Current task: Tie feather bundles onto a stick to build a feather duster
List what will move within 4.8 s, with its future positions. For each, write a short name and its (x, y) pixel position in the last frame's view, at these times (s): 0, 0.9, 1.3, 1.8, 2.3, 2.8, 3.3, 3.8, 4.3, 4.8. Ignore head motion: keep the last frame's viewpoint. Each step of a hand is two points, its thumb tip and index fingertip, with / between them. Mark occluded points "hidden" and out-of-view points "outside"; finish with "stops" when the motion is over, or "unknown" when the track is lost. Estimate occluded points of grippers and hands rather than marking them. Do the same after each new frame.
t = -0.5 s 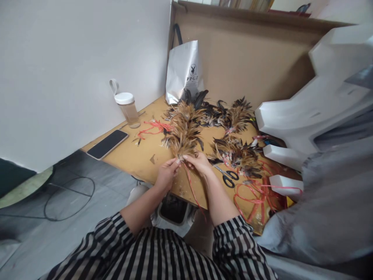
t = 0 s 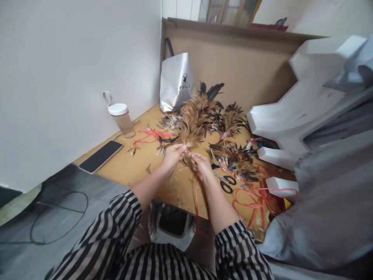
feather duster: (195, 117) (212, 113) (208, 110) (214, 115) (222, 113) (224, 105) (210, 108) (199, 107) (197, 110) (196, 110)
red tying string: (196, 191) (192, 184) (192, 182) (191, 184) (192, 183) (195, 184) (196, 187) (200, 190) (208, 181) (200, 182)
left hand: (188, 146)/(189, 149) (189, 143)/(191, 140) (187, 142)/(189, 139) (188, 144)/(192, 138) (190, 146)/(195, 138) (193, 144)/(195, 140) (193, 144)/(195, 146) (189, 142)/(188, 143) stops
right hand: (191, 154)/(188, 155) (190, 145)/(190, 152) (188, 143)/(189, 145) (190, 143)/(190, 147) (195, 142)/(196, 147) (195, 141)/(195, 145) (194, 142)/(192, 147) (193, 146)/(192, 148) (218, 161)/(217, 163) (223, 171)/(221, 170)

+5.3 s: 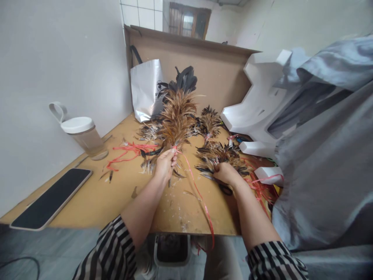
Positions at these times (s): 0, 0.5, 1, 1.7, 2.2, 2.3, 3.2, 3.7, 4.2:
feather duster: (179, 114) (183, 112) (194, 111) (189, 109) (193, 109) (193, 108) (209, 114) (211, 116) (214, 114)
red tying string: (199, 194) (200, 197) (201, 199) (200, 198) (191, 202) stops
small feather bundle: (209, 161) (185, 142) (185, 142) (179, 143) (179, 143) (179, 143) hidden hidden hidden
left hand: (177, 150)/(176, 152) (178, 150)/(178, 152) (181, 151)/(183, 154) (181, 151)/(181, 153) (180, 151)/(179, 152) (179, 151)/(178, 150) (182, 156)/(185, 147) (181, 155)/(185, 148) (181, 155)/(184, 152)
right hand: (216, 175)/(216, 175) (187, 151)/(192, 155) (184, 151)/(187, 154) (184, 150)/(183, 152) (181, 154)/(178, 158) (180, 154)/(177, 158) (185, 151)/(182, 156) stops

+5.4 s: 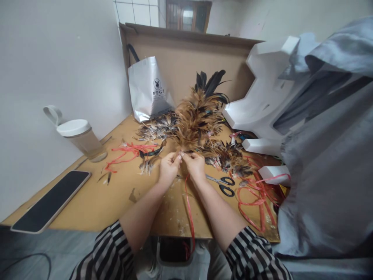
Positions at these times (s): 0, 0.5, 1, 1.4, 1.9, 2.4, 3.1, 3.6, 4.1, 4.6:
feather duster: (198, 114) (200, 109) (197, 108) (192, 111) (195, 108) (197, 107) (190, 110) (183, 115) stops
red tying string: (189, 205) (186, 205) (194, 203) (189, 202) (191, 202) (190, 202) (192, 202) (194, 200) (198, 200) (198, 200)
right hand: (181, 152)/(181, 155) (179, 152)/(182, 158) (186, 151)/(189, 157) (183, 151)/(186, 159) (182, 152)/(183, 156) (181, 152)/(182, 158) (183, 151)/(183, 157) (216, 159)/(214, 160) (217, 160)/(218, 160) (214, 152)/(214, 152)

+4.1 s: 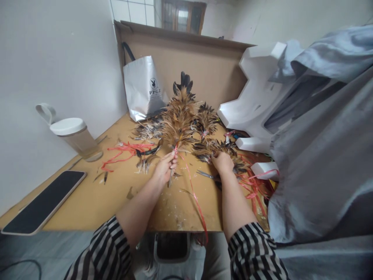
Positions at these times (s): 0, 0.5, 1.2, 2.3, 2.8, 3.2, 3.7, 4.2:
feather duster: (180, 116) (179, 116) (182, 117) (192, 113) (194, 109) (192, 111) (193, 108) (212, 105)
small feather bundle: (207, 150) (205, 147) (199, 143) (182, 141) (183, 142) (181, 142) (181, 143) (184, 142)
left hand: (176, 153)/(177, 152) (176, 153)/(176, 152) (178, 154)/(178, 154) (182, 155)/(182, 157) (182, 156)/(183, 157) (181, 155)/(181, 157) (177, 155)/(179, 153) (182, 160)/(185, 148)
right hand: (212, 158)/(213, 158) (209, 150)/(209, 150) (195, 154)/(197, 152) (182, 156)/(184, 156) (182, 155)/(185, 156) unknown

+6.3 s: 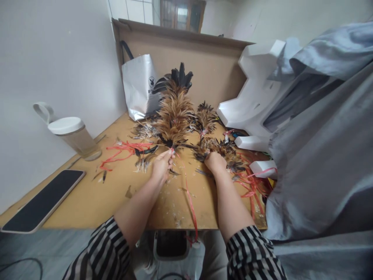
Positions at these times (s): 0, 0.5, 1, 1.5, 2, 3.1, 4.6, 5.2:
feather duster: (175, 110) (172, 111) (172, 111) (183, 109) (192, 107) (193, 105) (210, 111) (199, 102)
small feather bundle: (203, 152) (203, 150) (196, 146) (182, 145) (182, 144) (182, 143) hidden hidden
left hand: (174, 150)/(174, 152) (173, 150)/(173, 152) (173, 150)/(173, 152) (177, 152)/(179, 154) (179, 154)/(179, 158) (178, 154)/(179, 152) (180, 156)/(183, 152) (180, 152)/(182, 157)
right hand: (208, 161)/(207, 159) (206, 161)/(204, 158) (193, 155)/(196, 154) (178, 154)/(184, 156) (179, 154)/(182, 155) (178, 153)/(179, 157) (181, 149)/(180, 150) (181, 151)/(184, 158)

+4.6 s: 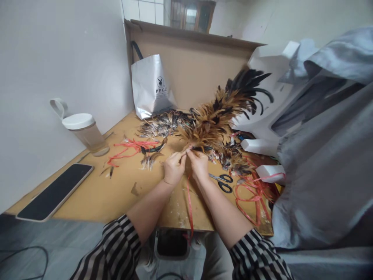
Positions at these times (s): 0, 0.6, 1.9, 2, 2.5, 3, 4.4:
feather duster: (219, 112) (208, 103) (212, 105) (209, 106) (201, 112) (190, 110) (201, 108)
red tying string: (189, 200) (193, 197) (191, 199) (191, 200) (196, 200) (210, 201) (200, 199)
small feather bundle: hidden hidden hidden hidden hidden (210, 151) (188, 143)
right hand: (187, 149)/(187, 150) (188, 151)/(190, 158) (188, 151)/(189, 155) (188, 152)/(189, 157) (192, 152)/(192, 158) (213, 162)/(212, 160) (186, 152)/(189, 153)

